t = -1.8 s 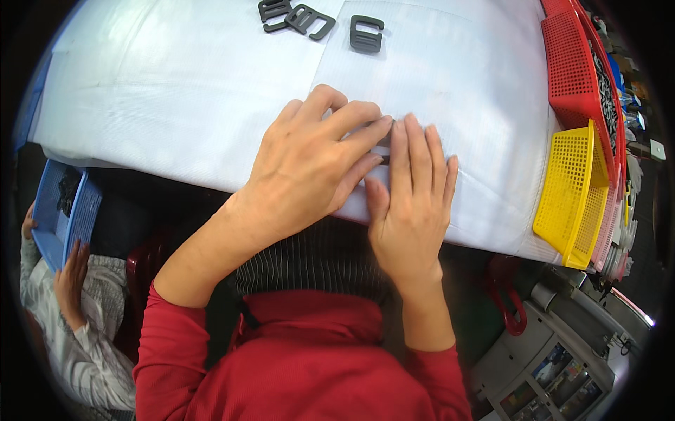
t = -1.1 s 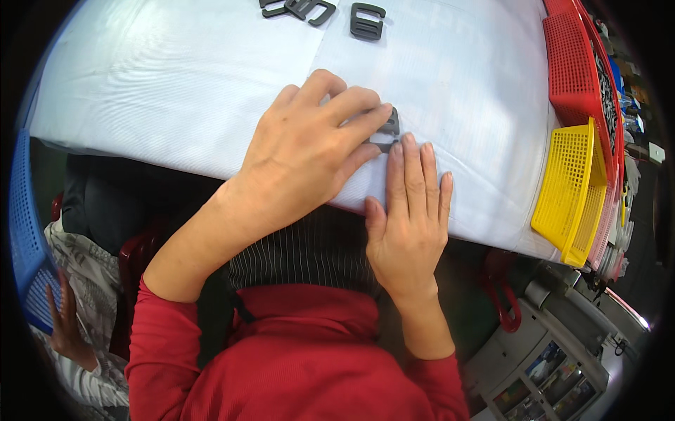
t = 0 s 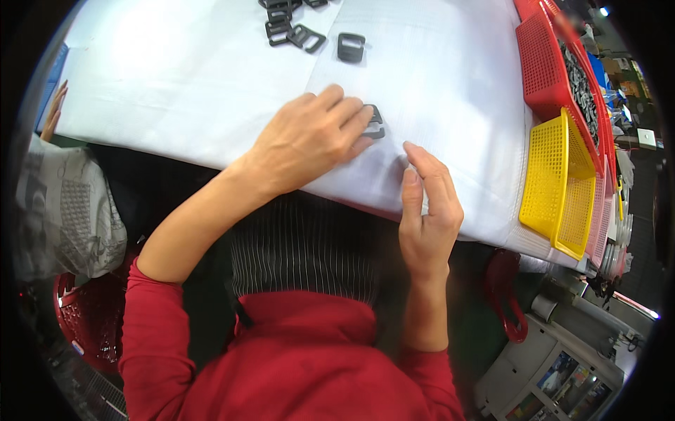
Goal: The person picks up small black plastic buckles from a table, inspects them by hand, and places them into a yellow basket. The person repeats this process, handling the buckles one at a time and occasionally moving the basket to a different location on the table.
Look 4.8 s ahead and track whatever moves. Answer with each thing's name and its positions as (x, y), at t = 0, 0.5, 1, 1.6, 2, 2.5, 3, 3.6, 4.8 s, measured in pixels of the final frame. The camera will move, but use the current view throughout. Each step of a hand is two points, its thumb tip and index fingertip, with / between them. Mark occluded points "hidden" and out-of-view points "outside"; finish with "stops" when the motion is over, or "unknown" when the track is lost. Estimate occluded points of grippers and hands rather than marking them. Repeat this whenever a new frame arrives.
black plastic buckle: (372, 121) (403, 130) (379, 134) (399, 145) outside hidden hidden hidden hidden
black plastic buckle: (351, 47) (351, 47) (351, 47) (351, 47) (392, 83) (412, 137) (404, 161) (410, 172) (402, 165)
left hand: (357, 134)/(366, 112) (392, 119)/(384, 123) (374, 129)/(370, 141) (387, 128)/(376, 139) (394, 110)/(393, 85) (412, 156)/(411, 149) (401, 176)/(400, 175) (402, 187)/(402, 181) (385, 161)/(389, 174)
right hand: (404, 170)/(408, 145) (401, 106)/(397, 104) (394, 121)/(389, 123) (410, 151)/(404, 137) outside (446, 158)/(445, 135) (438, 189)/(419, 172) (425, 162)/(414, 175) (415, 183)/(409, 171)

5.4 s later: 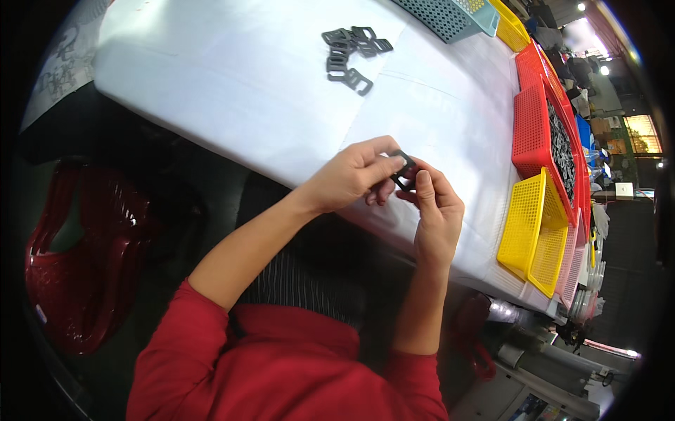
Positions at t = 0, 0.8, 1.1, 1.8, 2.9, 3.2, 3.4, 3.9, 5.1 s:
black plastic buckle: (403, 171) (414, 182) (411, 177) hidden hidden hidden hidden hidden hidden
black plastic buckle: (382, 45) (382, 45) (382, 45) (386, 53) (407, 186) (405, 184) (408, 187) (402, 179) hidden
left hand: (405, 163)/(403, 174) (411, 179)/(405, 182) (405, 175)/(401, 181) (397, 177)/(406, 182) (406, 180)/(400, 188) (406, 174)/(401, 184) (409, 171)/(403, 187) (403, 152)/(399, 174) (378, 117)/(398, 142)
right hand: (429, 170)/(414, 162) (434, 170)/(422, 172) (432, 166)/(424, 165) (376, 53)/(386, 46) (423, 171)/(410, 176) (427, 174)/(411, 182) (441, 169)/(411, 174) (418, 183)/(421, 163) (431, 2)/(435, 5)

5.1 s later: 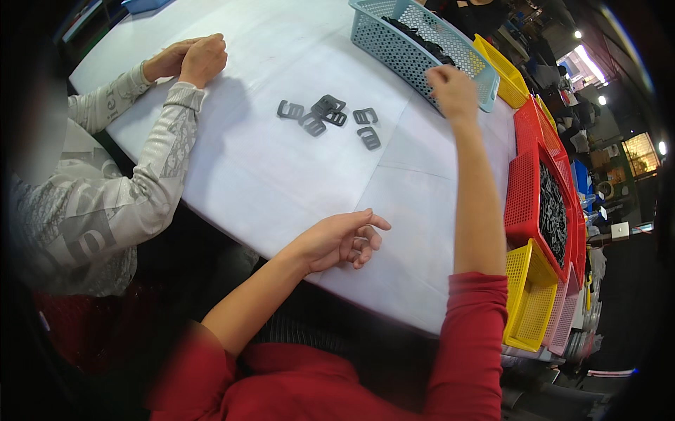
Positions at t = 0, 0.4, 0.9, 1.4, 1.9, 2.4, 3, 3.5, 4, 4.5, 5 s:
black plastic buckle: (365, 116) (390, 147) (381, 234) (384, 239) (386, 240) (388, 246) (383, 237) (391, 243) (388, 239) (388, 240) (476, 55)
left hand: (367, 208)/(385, 228) (372, 212)/(383, 216) (378, 221)/(376, 239) (381, 224)/(379, 240) (387, 227)/(393, 237) (385, 246)/(386, 244) (378, 239)/(379, 236) (389, 244)/(385, 243) (388, 238)/(386, 238) (389, 236)/(386, 236) (375, 220)/(383, 219)
right hand: (426, 73)/(431, 73) (390, 139)/(391, 135) (403, 224)/(389, 220) (396, 221)/(385, 226) (396, 252)/(396, 240) (398, 241)/(396, 243) (395, 235)/(394, 236) (407, 231)/(405, 241) (407, 228)/(405, 239) (407, 233)/(404, 239) (478, 75)/(476, 75)

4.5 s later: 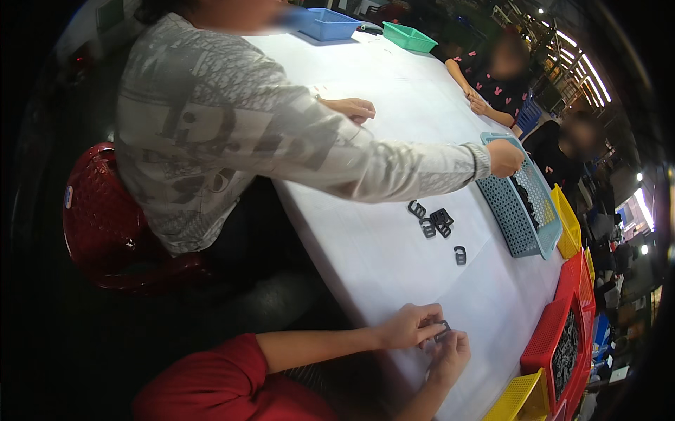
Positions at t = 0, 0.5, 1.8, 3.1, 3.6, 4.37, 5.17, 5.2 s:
black plastic buckle: (441, 329) (546, 208) hidden hidden hidden hidden hidden hidden
black plastic buckle: (460, 255) (460, 255) (446, 322) (523, 252) hidden hidden hidden hidden
black plastic buckle: (441, 218) (441, 218) (441, 218) (441, 218) (439, 216) (454, 325) (456, 329) (454, 331)
left hand: (442, 327)/(439, 327) (437, 312)/(441, 314) (444, 316)/(447, 317) (438, 317)/(444, 311) (435, 325)/(444, 325) (441, 332)/(451, 313) (447, 322)/(443, 317) (447, 322)/(442, 318)
right hand: (453, 330)/(448, 335) (543, 224)/(542, 223) (465, 319)/(452, 315) (534, 251)/(529, 252) (435, 219)/(437, 209) (472, 324)/(473, 320) (460, 339)/(464, 330) (461, 340)/(465, 331)

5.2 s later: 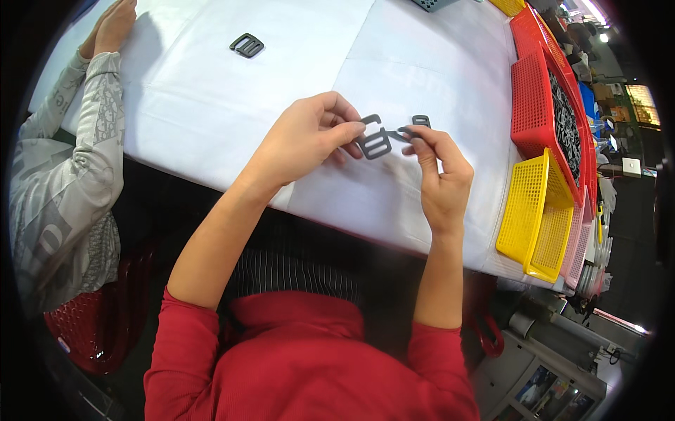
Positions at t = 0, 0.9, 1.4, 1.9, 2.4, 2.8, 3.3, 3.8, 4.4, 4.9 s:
black plastic buckle: (372, 138) (376, 124) (348, 115) (346, 120) (311, 125) (330, 136) (352, 149) (348, 141) (339, 150) (338, 145)
black plastic buckle: (399, 136) (390, 173) (390, 173) (390, 173) (390, 166) (398, 133) (392, 149) (393, 149) (381, 158) (392, 148)
left hand: (365, 127)/(359, 124) (370, 150)/(380, 127) (343, 100)/(351, 111) (350, 109)/(355, 119) (339, 90)/(347, 109) (391, 134)/(391, 145) (388, 146)/(385, 158) (386, 144)/(380, 160) (380, 138)/(375, 156) (384, 145)/(390, 140)
right hand: (409, 141)/(408, 127) (394, 118)/(386, 124) (392, 113)/(366, 118) (381, 120)/(368, 130) (391, 163)/(401, 145) (426, 142)/(425, 135) (412, 141)/(406, 144) (422, 134)/(406, 139) (407, 159)/(406, 149) (414, 156)/(414, 132)

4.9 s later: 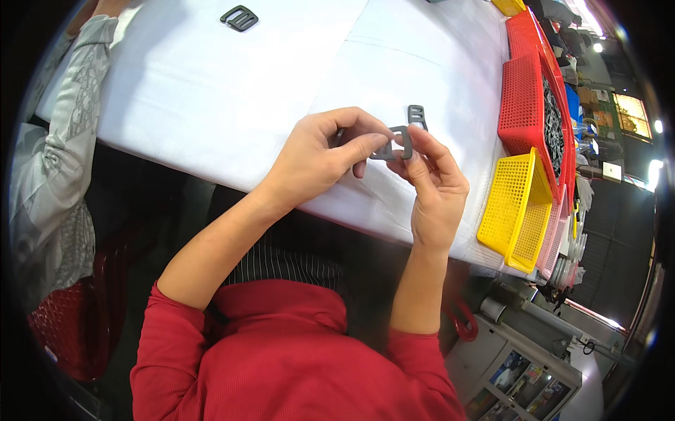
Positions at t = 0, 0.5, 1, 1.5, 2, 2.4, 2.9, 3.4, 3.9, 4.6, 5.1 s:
black plastic buckle: (337, 137) (339, 135) (333, 125) (346, 121) hidden hidden hidden hidden hidden hidden hidden
black plastic buckle: (391, 143) (380, 142) (338, 129) (348, 120) hidden hidden hidden hidden hidden hidden hidden
black plastic buckle: (417, 117) (417, 117) (412, 123) (388, 129) (389, 132) (373, 137) (374, 179) (367, 179) (360, 90) hidden hidden
left hand: (382, 139)/(387, 133) (376, 138)/(372, 118) (353, 87)/(369, 100) (385, 125)/(366, 144) (384, 122)/(365, 147) (371, 122)/(359, 145) (375, 163)/(377, 176) (389, 182)/(381, 178) (387, 82)/(373, 91) outside unknown
right hand: (410, 151)/(410, 127) (416, 145)/(404, 127) (405, 133)/(419, 115) (427, 127)/(426, 105) (390, 160)/(386, 137) (373, 161)/(368, 140) (373, 191)/(382, 191) (406, 148)/(388, 172) (389, 78)/(378, 87) (473, 98)/(464, 101) (416, 84)/(408, 92)

